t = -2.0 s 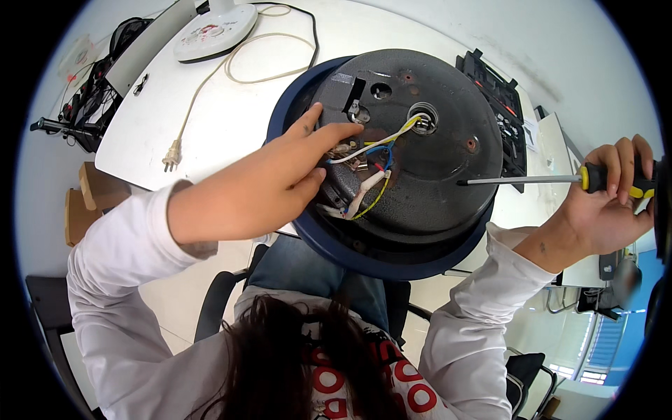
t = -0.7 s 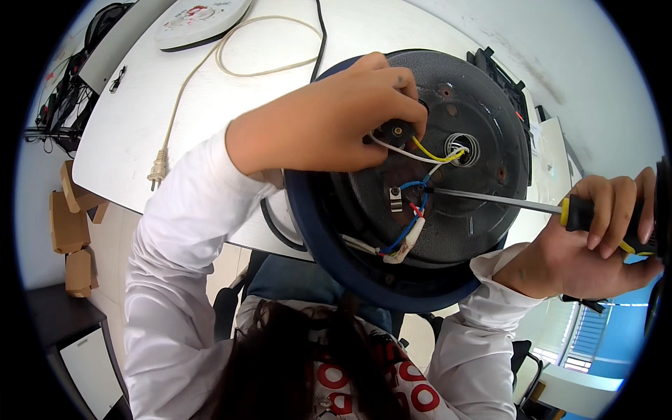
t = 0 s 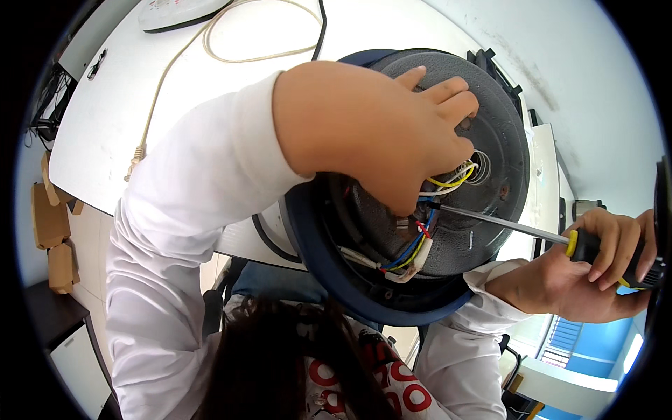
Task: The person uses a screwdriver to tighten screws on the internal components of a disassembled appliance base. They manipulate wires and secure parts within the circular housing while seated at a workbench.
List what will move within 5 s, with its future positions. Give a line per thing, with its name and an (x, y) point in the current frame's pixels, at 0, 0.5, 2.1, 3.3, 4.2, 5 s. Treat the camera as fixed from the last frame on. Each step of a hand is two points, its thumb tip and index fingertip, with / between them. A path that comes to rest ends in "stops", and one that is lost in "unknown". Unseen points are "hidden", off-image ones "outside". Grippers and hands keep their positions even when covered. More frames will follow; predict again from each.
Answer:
black and yellow screwdriver: (571, 244) hidden (582, 191) (570, 236) (573, 271) (577, 239)

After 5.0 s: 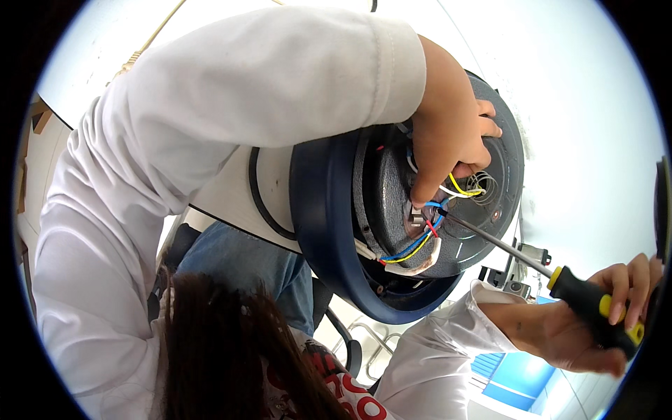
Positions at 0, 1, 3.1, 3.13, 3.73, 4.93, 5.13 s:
black and yellow screwdriver: (555, 278) (565, 273) (562, 278) (563, 277) (558, 287) (476, 233) (473, 228)
left hand: (414, 199)/(445, 170) (413, 205)/(448, 173) (425, 200)/(455, 167) (428, 201)/(457, 168) (422, 204)/(454, 169) (424, 195)/(445, 183) (444, 191)/(438, 176)

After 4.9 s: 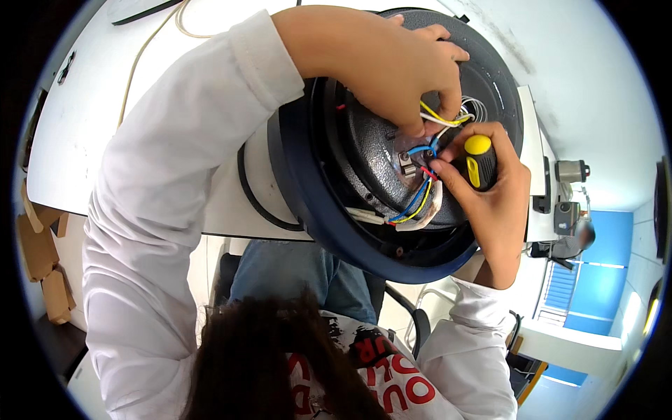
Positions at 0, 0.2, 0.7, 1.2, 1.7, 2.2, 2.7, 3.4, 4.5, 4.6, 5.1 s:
black and yellow screwdriver: (479, 160) (474, 156) (481, 154) (486, 153) (473, 171) (466, 168) (454, 160) (482, 155) (501, 149) (501, 157) (501, 166)
round blue and gray cooker body with wiring: (397, 147) (395, 147) (397, 149) (396, 147) (396, 149) (406, 144) (409, 139) stops
left hand: (407, 141)/(425, 120) (421, 129)/(411, 116) (425, 146)/(427, 133) (420, 145)/(431, 129) (414, 145)/(425, 116) (404, 144)/(409, 131) (404, 137)/(409, 128) (421, 154)/(428, 128) (452, 128)/(444, 119) (457, 131)/(445, 119) (457, 135)/(443, 119)
right hand: (438, 164)/(460, 142) (437, 165)/(457, 140) (441, 155)/(462, 136) (445, 156)/(461, 137) (443, 177)/(442, 145) (447, 176)/(445, 145) (446, 172)/(442, 140) (460, 166)/(458, 139) (469, 158)/(476, 139) (469, 158)/(477, 141) (468, 163)/(476, 142)

